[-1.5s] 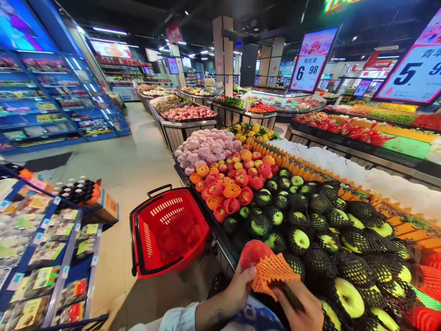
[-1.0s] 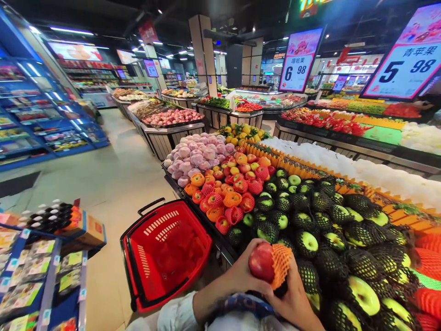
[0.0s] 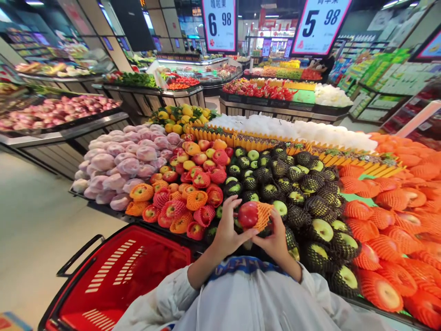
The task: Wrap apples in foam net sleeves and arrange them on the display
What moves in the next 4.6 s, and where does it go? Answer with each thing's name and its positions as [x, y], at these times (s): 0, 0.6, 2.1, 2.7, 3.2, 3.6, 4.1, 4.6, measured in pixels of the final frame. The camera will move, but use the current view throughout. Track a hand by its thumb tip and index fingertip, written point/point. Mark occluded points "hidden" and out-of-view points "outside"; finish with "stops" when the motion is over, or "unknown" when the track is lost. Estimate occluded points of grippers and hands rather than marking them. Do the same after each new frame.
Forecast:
red apple: [249, 215] [253, 212] [265, 213] [259, 217] [249, 227] [247, 227] [223, 209] [149, 169]
orange foam net sleeve: [263, 216] [266, 217] [271, 225] [264, 226] [259, 228] [258, 227] [231, 208] [153, 169]
left hand: [257, 231]/[244, 204] [256, 237]/[249, 234] [256, 232]/[256, 230] [254, 236]/[245, 230] [252, 254]/[253, 211] [251, 252]/[250, 210] [231, 222]/[220, 195] [164, 169]/[141, 164]
right hand: [250, 231]/[263, 212] [252, 227]/[265, 218] [263, 229]/[275, 217] [265, 232]/[269, 211] [259, 239]/[261, 215] [258, 235]/[256, 213] [249, 225]/[253, 206] [245, 225]/[251, 209]

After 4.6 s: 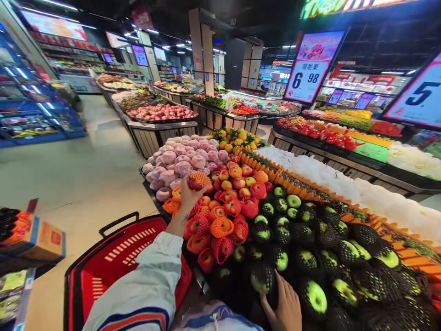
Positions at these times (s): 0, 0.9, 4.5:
red apple: [196, 181] hidden [211, 193]
orange foam net sleeve: [199, 183] hidden [211, 196]
left hand: [207, 186]/[193, 175] [214, 198]/[207, 182] [279, 273]/[276, 266]
right hand: [262, 291]/[275, 271] [261, 291]/[274, 271] [306, 279]/[318, 258]

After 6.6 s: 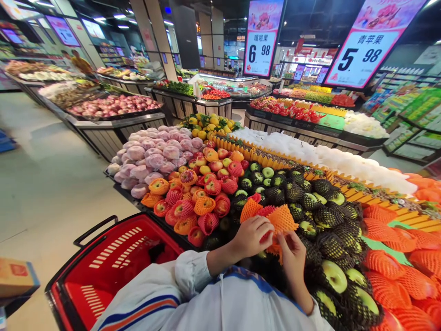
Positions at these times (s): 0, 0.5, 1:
orange foam net sleeve: [281, 222] [295, 231] [276, 230]
left hand: [271, 234]/[274, 234] [272, 236]/[276, 238] [229, 175]/[221, 170]
right hand: [277, 234]/[278, 237] [294, 233]/[287, 222] [276, 239]/[270, 237]

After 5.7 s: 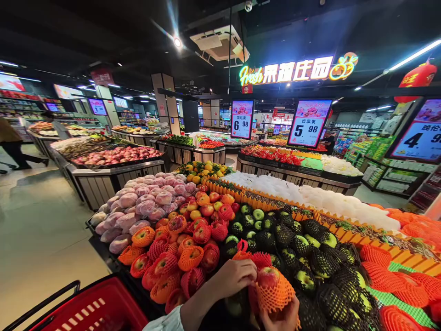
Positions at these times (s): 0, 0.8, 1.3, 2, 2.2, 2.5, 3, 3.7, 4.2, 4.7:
orange foam net sleeve: [275, 293] [276, 296] [265, 292] [262, 289] [267, 296] [263, 289] hidden hidden hidden hidden
red-yellow apple: [269, 279] [269, 286] [260, 289] [259, 288] [262, 294] [258, 287] hidden hidden hidden hidden
red foam net sleeve: hidden hidden hidden hidden [263, 265] [263, 265] [261, 284] stops
left hand: [253, 283]/[254, 286] [258, 296]/[264, 273] [260, 312]/[263, 277] [261, 301]/[265, 264] unknown
right hand: [263, 301]/[283, 293] [264, 307]/[287, 294] [254, 307]/[280, 297] [258, 302]/[273, 292] [260, 303]/[276, 293] [254, 300]/[273, 284] [254, 294]/[270, 279] [255, 293]/[267, 279] [256, 289]/[265, 279] [258, 283]/[263, 274]

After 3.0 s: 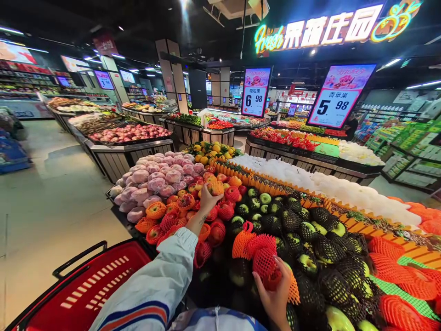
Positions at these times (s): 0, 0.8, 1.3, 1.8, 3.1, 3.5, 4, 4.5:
red foam net sleeve: [265, 264] [265, 262] [265, 262] [265, 261] [264, 260] [270, 266] [267, 264] [259, 273]
yellow apple: hidden hidden hidden hidden [240, 257] [256, 276] [253, 266] [251, 246]
right hand: [257, 271]/[274, 260] [259, 270]/[271, 260] [259, 267]/[269, 259] [262, 262]/[267, 254] [274, 271]/[276, 265] [275, 273]/[277, 264] [267, 276]/[268, 268] [260, 278]/[260, 259]

